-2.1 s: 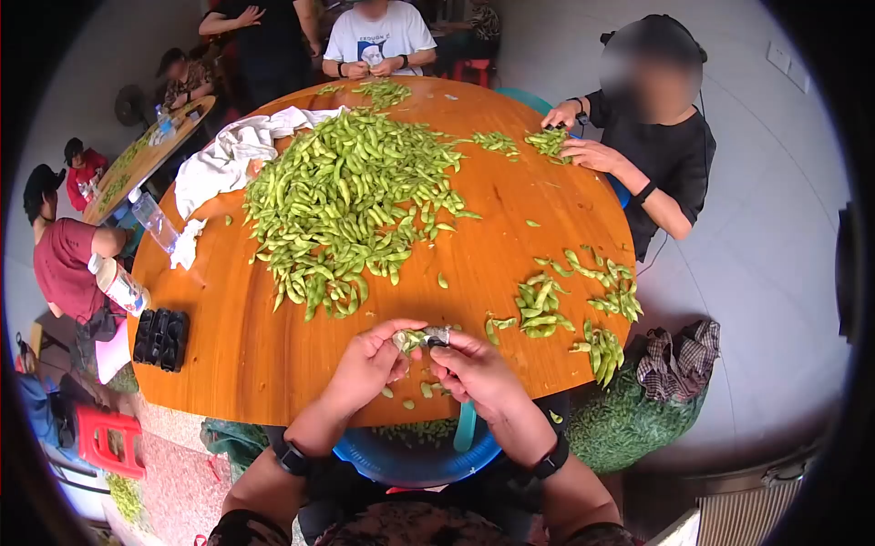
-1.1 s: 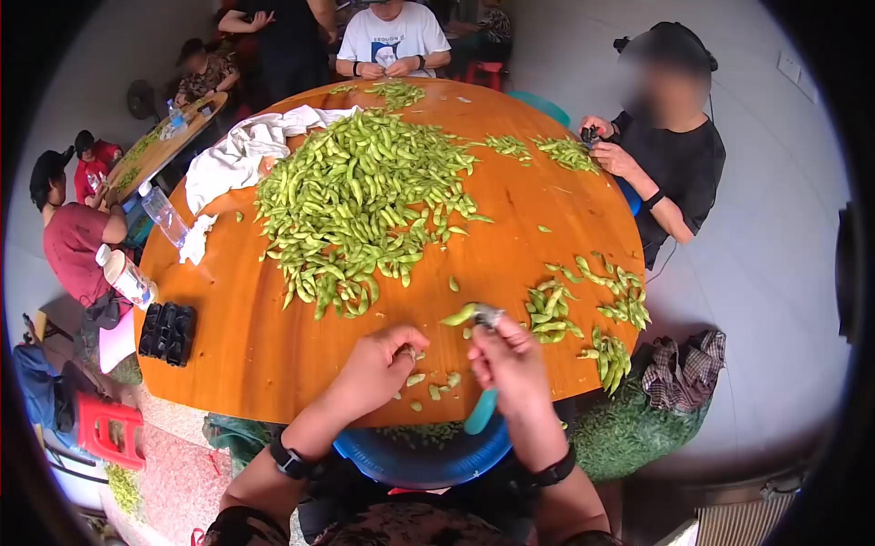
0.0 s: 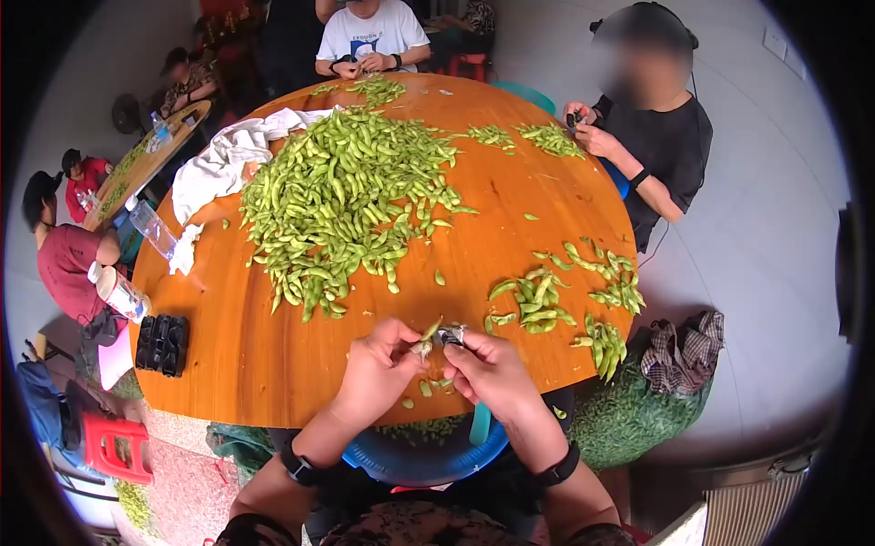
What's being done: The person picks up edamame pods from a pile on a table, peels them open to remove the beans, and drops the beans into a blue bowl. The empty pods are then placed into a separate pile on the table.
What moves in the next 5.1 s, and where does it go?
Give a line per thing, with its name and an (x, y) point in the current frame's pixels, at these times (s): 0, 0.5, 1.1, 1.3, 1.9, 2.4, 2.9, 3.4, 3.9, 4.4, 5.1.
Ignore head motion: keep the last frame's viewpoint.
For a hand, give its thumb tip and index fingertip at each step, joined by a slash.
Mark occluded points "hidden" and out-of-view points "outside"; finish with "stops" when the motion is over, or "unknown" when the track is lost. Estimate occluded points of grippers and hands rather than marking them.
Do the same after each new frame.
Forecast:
small knife with teal handle: (476, 399) (476, 409) (471, 410) (468, 409) (463, 405) (471, 402) (446, 403) (450, 408) (453, 402) (449, 404) (494, 390)
green edamame pod: (431, 332) (428, 342) (421, 345) (417, 346) (415, 342) (413, 333) (413, 333) (422, 327) (422, 330) (417, 336) (464, 323)
left hand: (419, 347)/(414, 342) (417, 362)/(428, 332) (414, 361)/(427, 333) (404, 357)/(421, 333) (404, 362)/(416, 330) (409, 346)/(420, 328) (400, 345)/(411, 325) (404, 349)/(418, 331) (403, 348)/(411, 330) (399, 356)/(409, 345) (396, 352)/(413, 352)
right hand: (448, 348)/(441, 359) (444, 363)/(433, 362) (441, 358)/(430, 350) (432, 356)/(423, 354) (428, 355)/(418, 348) (425, 348)/(421, 346) (422, 351)/(413, 353) (425, 356)/(416, 355) (424, 352)/(418, 345) (422, 357)/(417, 352) (473, 341)/(465, 339)

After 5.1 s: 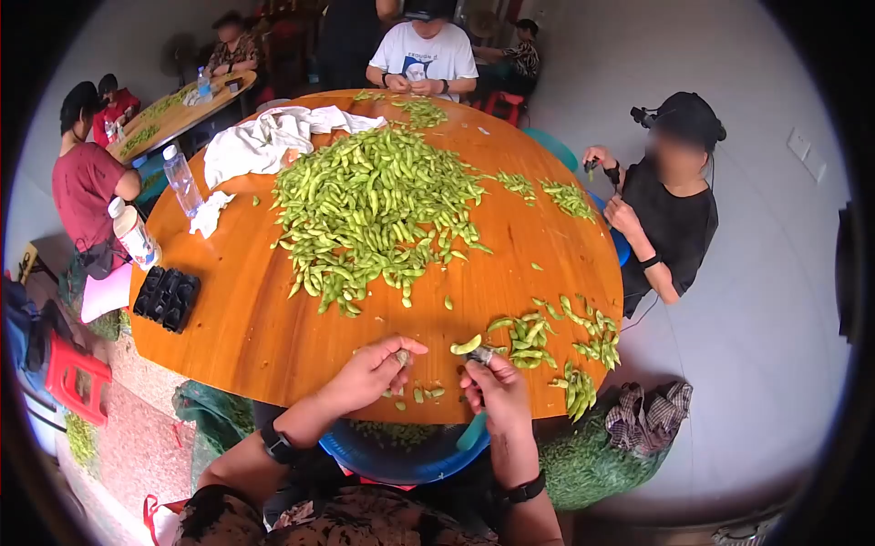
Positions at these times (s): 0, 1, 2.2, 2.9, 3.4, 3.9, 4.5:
small knife with teal handle: (480, 407) (447, 388) (478, 377) (462, 406) (460, 409) (470, 410) (465, 414)
left hand: (403, 358)/(419, 361) (426, 369)/(443, 354) (343, 307)/(350, 300) (424, 358)/(435, 333) (427, 359)/(437, 340) (428, 361)/(440, 344) (426, 354)/(441, 348)
right hand: (471, 362)/(465, 359) (433, 378)/(445, 375) (464, 378)/(466, 367) (439, 368)/(434, 365) (444, 364)/(438, 363) stops

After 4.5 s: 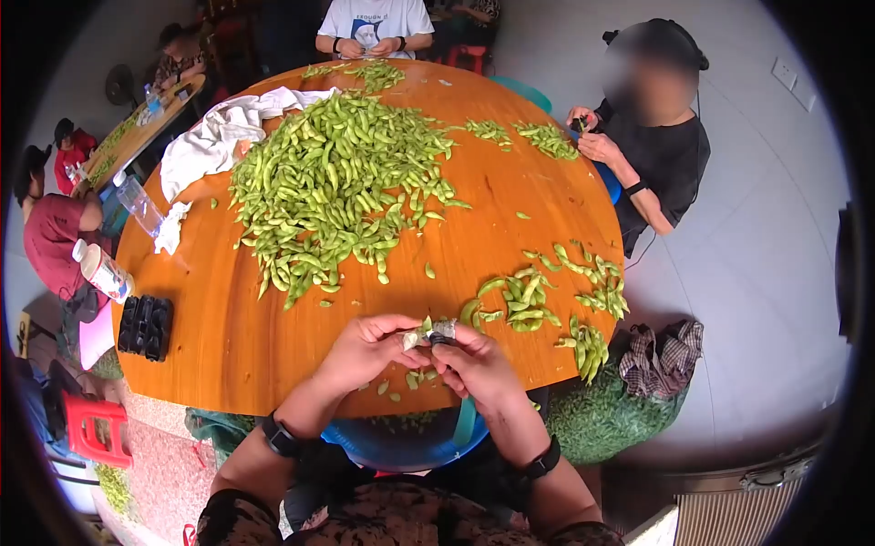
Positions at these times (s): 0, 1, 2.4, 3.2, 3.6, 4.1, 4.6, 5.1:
small knife with teal handle: (465, 397) (484, 385) (465, 409) (470, 411) (469, 408) (452, 366) (505, 339) (464, 401)
green edamame pod: (425, 328) (453, 336) (417, 341) (426, 351) (420, 346) (420, 351) hidden hidden
left hand: (411, 336)/(427, 326) (437, 354)/(453, 331) (410, 346)/(422, 327) (416, 359)/(428, 337) (414, 345)/(424, 340) (412, 360)/(423, 339) (300, 297)/(295, 290) (373, 347)/(385, 321)
right hand: (435, 347)/(426, 342) (459, 337)/(463, 333) (432, 360)/(421, 356) (440, 362)/(430, 351) (434, 362)/(426, 356) (436, 368)/(428, 356) (496, 338)/(497, 331) (427, 357)/(423, 362)

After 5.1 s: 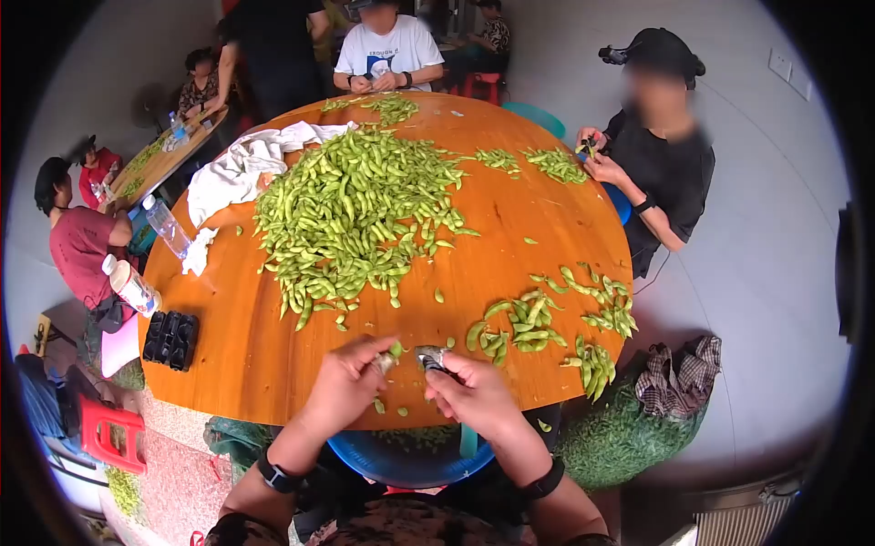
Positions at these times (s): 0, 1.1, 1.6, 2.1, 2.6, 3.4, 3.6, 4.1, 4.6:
small knife with teal handle: (463, 415) (459, 419) (457, 406) (450, 365) (461, 418) (453, 424) (445, 395) (461, 412) (510, 387)
green edamame pod: (395, 351) (415, 356) (420, 350) (427, 350) (429, 362) (424, 358) (418, 356) (442, 352) hidden
left hand: (381, 363)/(392, 339) (400, 356)/(417, 346) (412, 353)/(422, 344) (409, 355)/(418, 354) (420, 363)/(429, 361) (415, 377)/(414, 364) (407, 375)/(404, 364) (409, 381)/(425, 372) (379, 320)/(390, 305)
right hand: (430, 373)/(426, 377) (435, 372)/(425, 367) (433, 370)/(426, 358) (430, 365)/(433, 355) (432, 368)/(431, 375) (422, 375)/(424, 384) (421, 378)/(430, 381) (438, 379)/(439, 375) (501, 356)/(495, 356)

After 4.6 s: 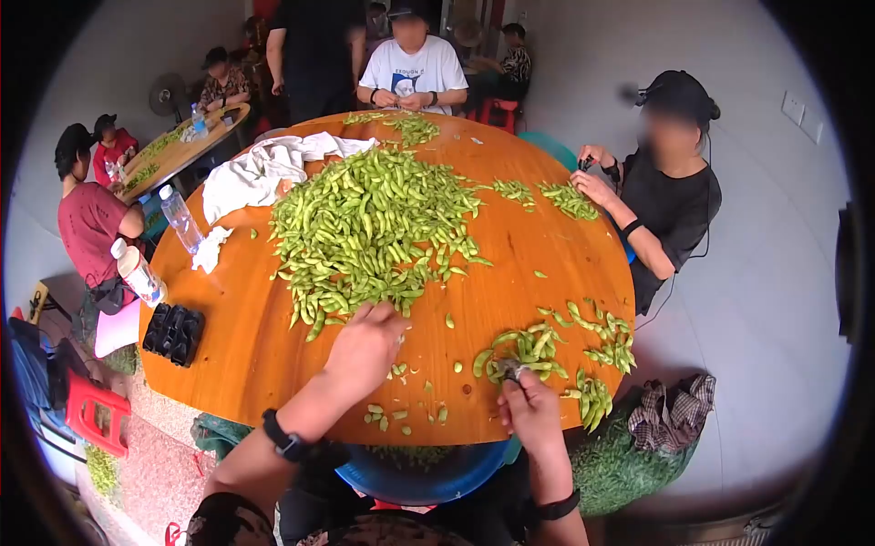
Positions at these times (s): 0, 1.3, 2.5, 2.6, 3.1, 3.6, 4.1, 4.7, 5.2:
small knife with teal handle: (513, 414) (468, 442) (472, 437) (471, 437) (467, 419) (467, 413) (464, 417) (453, 435) (466, 414)
left hand: (393, 340)/(405, 327) (426, 394)/(449, 367) (426, 387)/(446, 371) (426, 382)/(441, 372) (421, 371)/(433, 368) (428, 378)/(441, 370) (425, 392)/(435, 387) (419, 391)/(430, 385) (428, 387)/(433, 379)
right hand: (507, 383)/(502, 383) (453, 394)/(445, 396) (455, 390)/(446, 392) (451, 392)/(439, 391) (451, 390)/(447, 384) (442, 388)/(452, 392) (442, 390)/(452, 394) (436, 389)/(441, 396) (448, 388)/(456, 393)

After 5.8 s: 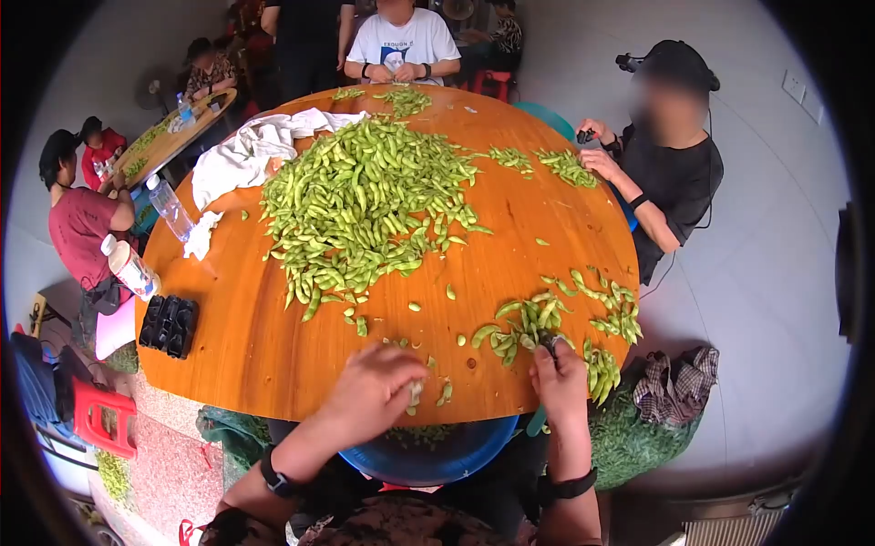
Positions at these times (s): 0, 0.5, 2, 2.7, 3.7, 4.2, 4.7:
small knife with teal handle: (544, 392) (524, 392) (478, 421) (472, 421) (466, 426) (469, 419) (527, 368)
green edamame pod: hidden hidden (443, 360) (446, 359) (441, 388) (443, 402) hidden
left hand: (411, 380)/(424, 368) (406, 275)/(406, 268) (434, 375)/(451, 345) (419, 358)/(430, 351) (426, 383)/(447, 356) (429, 391)/(438, 384) (354, 344)/(367, 326)
right hand: (535, 349)/(533, 357) (510, 364)/(506, 354) (459, 377)/(449, 376) (462, 373)/(456, 363) (451, 386)/(459, 390) (451, 392)/(454, 393) (520, 367)/(523, 367)

